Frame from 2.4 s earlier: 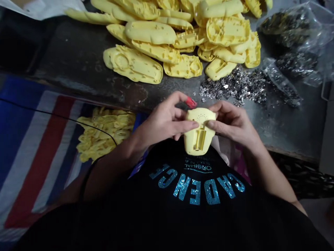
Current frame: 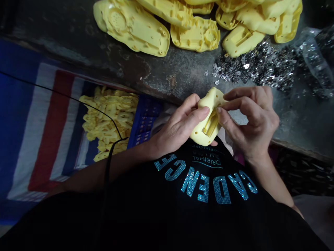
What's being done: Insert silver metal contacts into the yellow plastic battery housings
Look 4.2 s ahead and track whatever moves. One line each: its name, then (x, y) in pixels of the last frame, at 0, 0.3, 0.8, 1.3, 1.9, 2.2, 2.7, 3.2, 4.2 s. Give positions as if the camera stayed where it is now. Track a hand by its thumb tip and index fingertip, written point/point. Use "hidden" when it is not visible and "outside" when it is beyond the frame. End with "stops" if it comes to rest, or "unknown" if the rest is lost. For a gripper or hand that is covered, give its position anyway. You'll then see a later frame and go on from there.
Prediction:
yellow plastic battery housing: (208, 117) (208, 117) (212, 117) (231, 115) (232, 124) (206, 112) (190, 102) (196, 102) (202, 109)
left hand: (214, 108)/(204, 114) (213, 106)/(203, 114) (216, 108)/(205, 114) (227, 128)/(222, 107) (233, 134)/(228, 126) (204, 111)/(196, 110) (185, 84)/(189, 84) (187, 82)/(199, 90) (201, 88)/(207, 96)
right hand: (217, 110)/(220, 113) (216, 109)/(218, 113) (220, 113)/(224, 90) (226, 120)/(248, 100) (228, 130)/(267, 109) (220, 111)/(230, 84) (247, 99)/(245, 96) (228, 90)/(226, 91) (221, 107)/(215, 106)

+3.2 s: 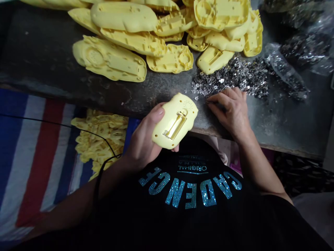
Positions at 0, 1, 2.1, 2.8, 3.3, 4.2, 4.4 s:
yellow plastic battery housing: (175, 121) (181, 129) (181, 128) (203, 117) (203, 122) (188, 135) (184, 136)
left hand: (163, 106)/(179, 108) (174, 111)/(185, 116) (175, 110)/(186, 116) (206, 136)/(203, 108) (201, 147)/(205, 119) (193, 164)/(180, 139) (189, 165)/(170, 139)
right hand: (209, 103)/(208, 103) (196, 126)/(190, 126) (200, 132)/(183, 124) (200, 127)/(203, 100) (203, 127)/(212, 96) (195, 149)/(207, 110) (199, 152)/(208, 112)

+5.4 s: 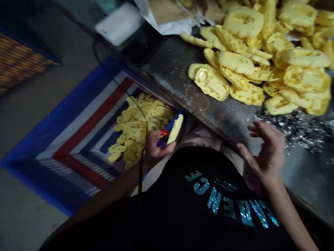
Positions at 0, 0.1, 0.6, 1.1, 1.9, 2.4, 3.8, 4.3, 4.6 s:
yellow plastic battery housing: (247, 94) (247, 94) (247, 94) (247, 94) (247, 94) (247, 94) (240, 128) (235, 147) (236, 146)
right hand: (234, 144)/(258, 124) (236, 145)/(259, 125) (228, 142)/(226, 131) (249, 154)/(254, 144) (247, 147)/(248, 147) (242, 141)/(240, 138) (264, 164)/(265, 149) (286, 152)/(286, 151) (280, 149)/(277, 149)

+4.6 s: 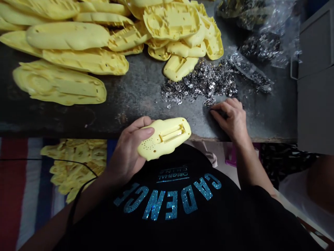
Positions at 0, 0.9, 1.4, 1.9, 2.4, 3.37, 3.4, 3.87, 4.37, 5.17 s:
yellow plastic battery housing: (164, 138) (174, 143) (171, 143) (171, 142) (171, 141) (191, 143) (193, 143) (202, 159) (163, 126) (151, 138)
small silver metal contact: (210, 109) (190, 133) (184, 133) (181, 132) (180, 133) hidden hidden hidden hidden hidden
left hand: (158, 130)/(151, 132) (160, 140)/(150, 147) (155, 141)/(146, 150) unknown
right hand: (212, 110)/(211, 111) (192, 135)/(192, 134) (190, 137)/(184, 137) (191, 138)/(177, 138) (196, 139)/(175, 136) (192, 137)/(195, 120) (193, 137)/(197, 121) (206, 152)/(212, 131) (179, 150)/(183, 128) (194, 119)/(191, 118)

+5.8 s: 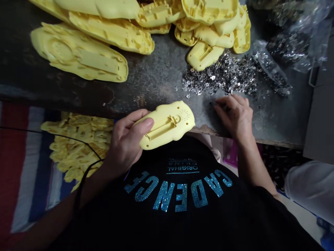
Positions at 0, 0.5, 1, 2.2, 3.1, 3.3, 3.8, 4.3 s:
yellow plastic battery housing: (166, 125) (167, 124) (167, 123) (176, 135) (178, 132) (184, 125) (214, 141) (213, 138)
right hand: (216, 104)/(216, 104) (204, 105)/(198, 108) (202, 106)/(203, 105) (197, 137)/(190, 139) (205, 131)/(199, 128) (196, 130)/(199, 103) (212, 134)/(228, 105) unknown

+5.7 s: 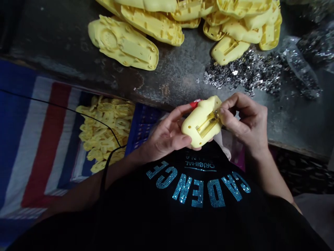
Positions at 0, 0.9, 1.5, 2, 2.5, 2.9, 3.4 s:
yellow plastic battery housing: (202, 122) (201, 120) (216, 122) (232, 134) (144, 120) hidden hidden
yellow plastic housing with round recess: (127, 43) (127, 43) (127, 43) (127, 43) (127, 43) (126, 42) (132, 54)
left hand: (192, 141)/(199, 104) (191, 141)/(196, 104) (212, 159)/(215, 111) (225, 175)/(238, 130) (151, 152)/(132, 125) (92, 124)/(62, 114) (135, 76)/(126, 43)
right hand: (217, 111)/(221, 116) (219, 110)/(219, 115) (216, 121)/(220, 96) (230, 129)/(241, 100) (168, 92)/(166, 70) (156, 65)/(159, 69) (186, 107)/(182, 109)

